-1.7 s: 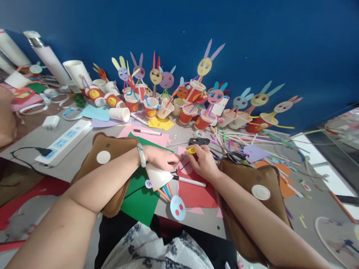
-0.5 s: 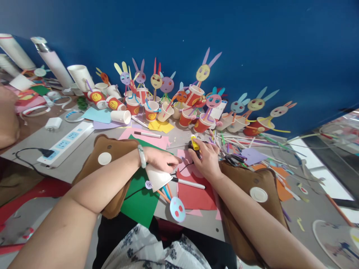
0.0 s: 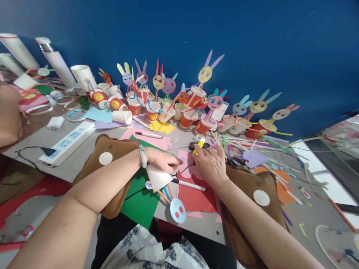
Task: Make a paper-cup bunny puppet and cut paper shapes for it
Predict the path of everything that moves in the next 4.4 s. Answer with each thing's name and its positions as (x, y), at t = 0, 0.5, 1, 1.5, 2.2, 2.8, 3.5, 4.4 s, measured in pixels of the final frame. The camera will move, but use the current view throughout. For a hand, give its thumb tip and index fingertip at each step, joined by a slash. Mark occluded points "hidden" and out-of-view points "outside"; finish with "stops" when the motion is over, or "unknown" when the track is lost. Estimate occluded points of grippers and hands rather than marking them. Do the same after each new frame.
white paper-cup puppet with blue face: (161, 180) (161, 180) (161, 180) (161, 180) (159, 178) (158, 176) (158, 183) (169, 157)
yellow glue stick: (199, 146) (203, 149) (203, 159) (210, 152) (210, 152) (210, 152) (210, 152) hidden
right hand: (195, 154)/(195, 145) (197, 155)/(199, 152) (204, 161)/(204, 160) (184, 157)/(184, 159) (185, 156)/(185, 159) (187, 155)/(185, 158) (187, 156)/(186, 157) (183, 159)/(185, 159)

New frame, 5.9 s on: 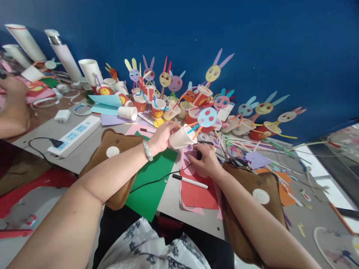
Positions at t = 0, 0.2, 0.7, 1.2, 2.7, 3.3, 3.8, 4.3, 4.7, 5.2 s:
white paper-cup puppet with blue face: (183, 137) (183, 137) (182, 136) (183, 139) (181, 163) (176, 168) (176, 169) (179, 169) (181, 167) (180, 166)
left hand: (179, 123)/(177, 126) (177, 123)/(177, 126) (177, 122)/(176, 127) (179, 124)/(178, 129) (187, 149)/(187, 149) (188, 158)/(187, 155) (188, 159)/(187, 155) (194, 157)/(192, 152) (196, 155)/(194, 152) (195, 152)/(191, 149)
right hand: (188, 154)/(189, 150) (190, 152)/(192, 146) (188, 156)/(188, 155) (187, 153)/(187, 153) (188, 156)/(188, 153) (189, 155)/(188, 155) (190, 152)/(188, 154) (200, 147)/(199, 147) (200, 151)/(199, 152) (197, 157)/(193, 155)

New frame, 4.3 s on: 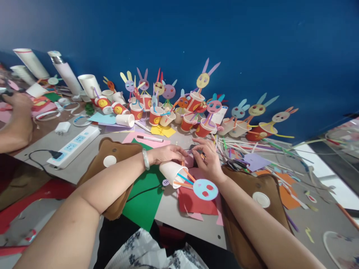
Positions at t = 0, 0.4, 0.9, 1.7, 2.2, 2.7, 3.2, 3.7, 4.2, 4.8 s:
white paper-cup puppet with blue face: (175, 174) (176, 172) (175, 171) (179, 171) (183, 167) (192, 155) (194, 157) stops
small purple paper circle: hidden hidden hidden (189, 154) (193, 147) hidden hidden hidden hidden hidden
left hand: (189, 162)/(187, 156) (190, 159)/(189, 156) (188, 156)/(186, 154) (190, 154)/(185, 153) (190, 149)/(185, 149) (186, 140)/(182, 142) (187, 144)/(183, 144) (183, 145)/(183, 144) (186, 145)/(185, 150) (193, 152)/(189, 151)
right hand: (194, 151)/(193, 151) (194, 155)/(193, 156) (192, 162)/(187, 160) (193, 151)/(195, 155) (196, 147)/(197, 151) (204, 147)/(205, 148) (205, 146)/(206, 147) (201, 147)/(203, 148) stops

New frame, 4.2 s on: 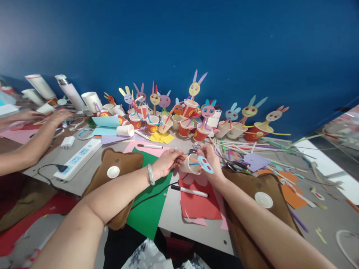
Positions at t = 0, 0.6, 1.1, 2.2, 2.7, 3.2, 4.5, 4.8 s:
white paper-cup puppet with blue face: (191, 164) (192, 164) (193, 166) (189, 175) (191, 173) (191, 175) (192, 176) (192, 172)
left hand: (184, 151)/(184, 155) (190, 156)/(187, 156) (193, 158)/(188, 158) (195, 161)/(191, 161) (194, 159)/(188, 160) (194, 161)/(188, 159) (194, 160)/(188, 161) (192, 156)/(187, 158)
right hand: (198, 150)/(200, 152) (199, 149)/(200, 151) (198, 148)/(201, 151) (190, 155)/(193, 158) (193, 152)/(197, 156) (189, 157)/(192, 159) (190, 160)/(192, 161) (194, 150)/(196, 151)

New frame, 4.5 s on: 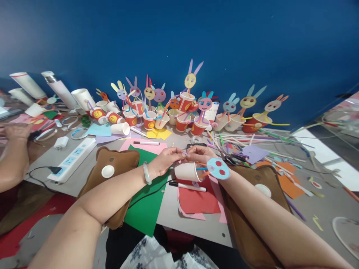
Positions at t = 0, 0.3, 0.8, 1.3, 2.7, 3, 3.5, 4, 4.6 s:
white paper-cup puppet with blue face: (189, 172) (189, 168) (181, 149) (177, 146) (182, 146) stops
left hand: (190, 155)/(185, 156) (188, 151)/(184, 154) (174, 135)/(172, 140) (171, 131)/(170, 137) (174, 134)/(171, 138) stops
right hand: (186, 155)/(189, 156) (191, 145)/(193, 146) (199, 139)/(196, 142) (184, 156)/(189, 143) (191, 149)/(196, 140) stops

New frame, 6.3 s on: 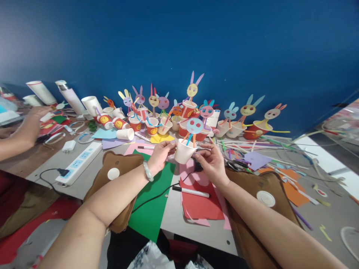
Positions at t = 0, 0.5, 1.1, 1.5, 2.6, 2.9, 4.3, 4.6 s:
white paper-cup puppet with blue face: (185, 151) (185, 151) (183, 159) (180, 166) (179, 173) (179, 172) (180, 168) (181, 168)
small purple paper circle: hidden hidden hidden (166, 163) (166, 172) (167, 170) (168, 164) (168, 163)
left hand: (178, 141)/(175, 145) (177, 141)/(175, 145) (168, 132)/(173, 139) (178, 143)/(179, 144) (182, 147)/(180, 149) (182, 147)/(178, 150) (173, 134)/(178, 143) (173, 135)/(177, 143)
right hand: (195, 153)/(201, 147) (196, 153)/(201, 147) (193, 158)/(196, 150) (190, 162)/(191, 153) (186, 165)/(183, 161) (186, 163)/(186, 165) (189, 159)/(190, 163) (189, 158)/(190, 163)

